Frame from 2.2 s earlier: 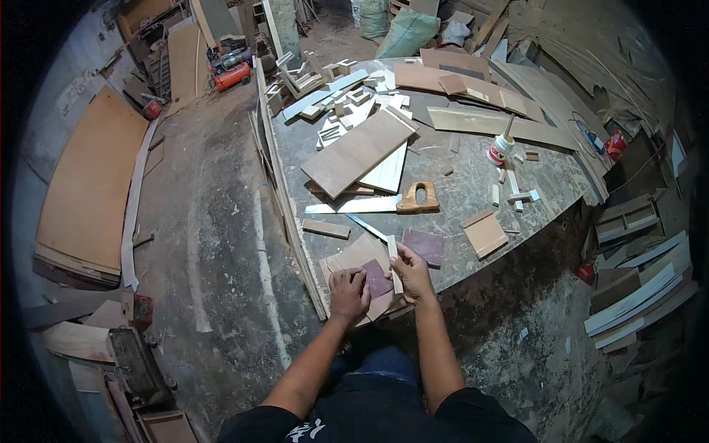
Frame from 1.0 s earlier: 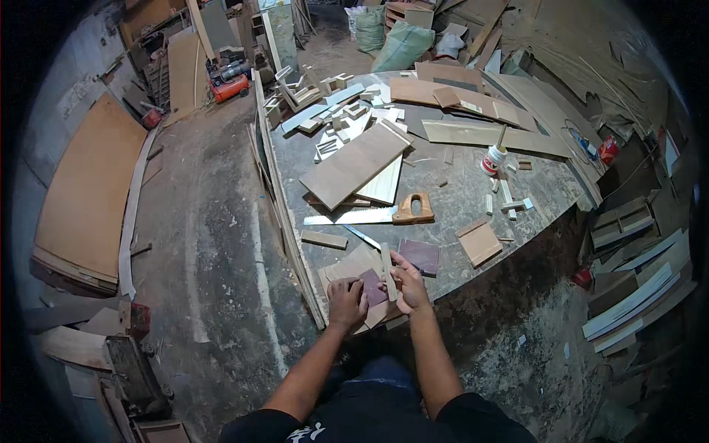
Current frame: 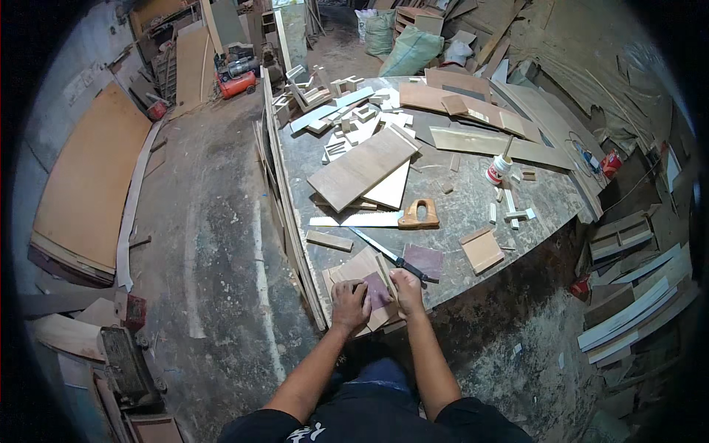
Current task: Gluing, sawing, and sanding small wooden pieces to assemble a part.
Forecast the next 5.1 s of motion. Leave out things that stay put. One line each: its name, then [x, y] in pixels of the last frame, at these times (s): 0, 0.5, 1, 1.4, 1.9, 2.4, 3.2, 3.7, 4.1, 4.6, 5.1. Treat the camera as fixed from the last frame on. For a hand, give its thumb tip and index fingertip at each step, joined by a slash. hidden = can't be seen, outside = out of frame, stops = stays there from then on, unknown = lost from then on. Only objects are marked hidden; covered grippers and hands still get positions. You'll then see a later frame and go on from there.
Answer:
right hand: [393, 272]/[387, 275] [377, 291]/[383, 285] [375, 292]/[381, 282] [375, 291]/[379, 282] [376, 290]/[380, 282] [376, 294]/[380, 282] [375, 294]/[380, 285] [375, 294]/[380, 286] [375, 293]/[381, 287] [376, 293]/[381, 288] [379, 298]/[381, 288]

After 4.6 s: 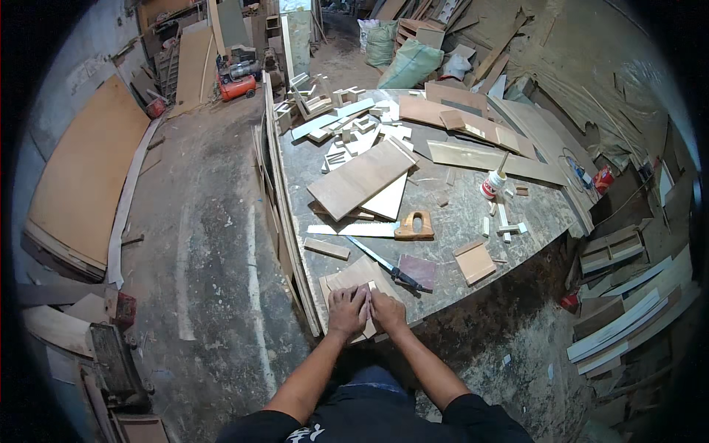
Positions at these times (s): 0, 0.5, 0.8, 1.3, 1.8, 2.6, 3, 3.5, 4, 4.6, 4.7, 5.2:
narrow pale wooden strip: [373, 295] [375, 297] [374, 287] [373, 276] [374, 289] [373, 281] [372, 287] [374, 299] [375, 310] [375, 305] [373, 284] [374, 294]
right hand: [371, 301]/[376, 296] [373, 305]/[375, 297] [371, 291]/[375, 289] [370, 275]/[375, 274] [372, 292]/[376, 288] [371, 283]/[375, 281] [370, 291]/[374, 290] [370, 304]/[375, 301] [372, 315]/[378, 311] [371, 311]/[375, 307] [370, 288]/[375, 288] [371, 298]/[375, 292]

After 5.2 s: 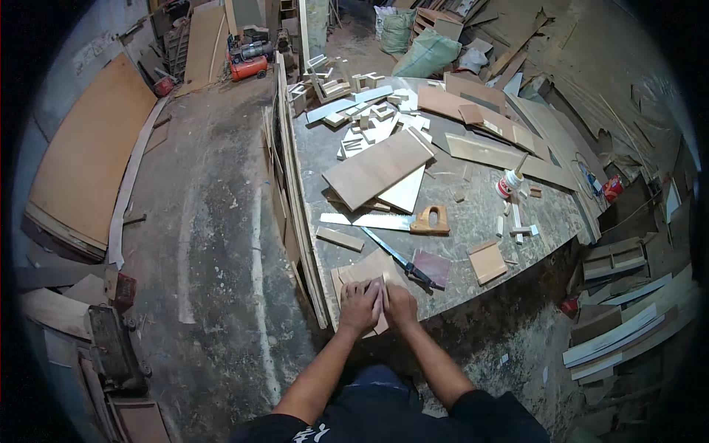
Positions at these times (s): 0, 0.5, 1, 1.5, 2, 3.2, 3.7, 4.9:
narrow pale wooden strip: [387, 288] [388, 287] [389, 295] [387, 303] [387, 305] [386, 271] [383, 278] [381, 261]
right hand: [383, 291]/[387, 285] [385, 290]/[389, 287] [385, 298]/[390, 294] [384, 308]/[388, 304] [384, 308]/[387, 303] [385, 274]/[388, 274] [380, 280]/[386, 282] [378, 259]/[383, 259]

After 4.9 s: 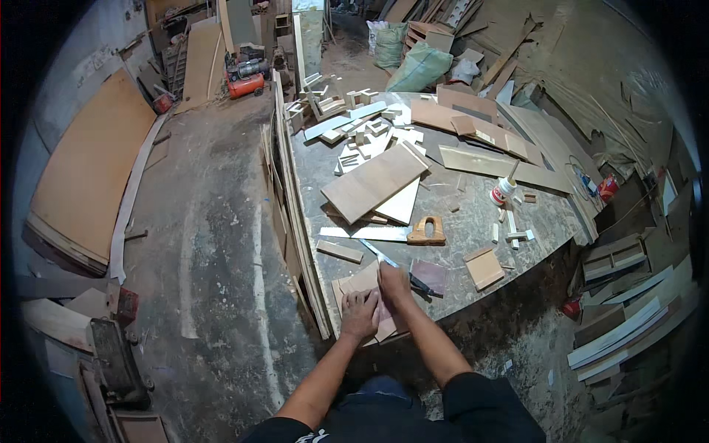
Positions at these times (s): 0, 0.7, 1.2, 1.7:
narrow pale wooden strip: [382, 272] [406, 273] [411, 281] [417, 283]
right hand: [379, 270]/[384, 271] [404, 271]/[402, 262] [415, 281]/[403, 269] [422, 282]/[410, 267]

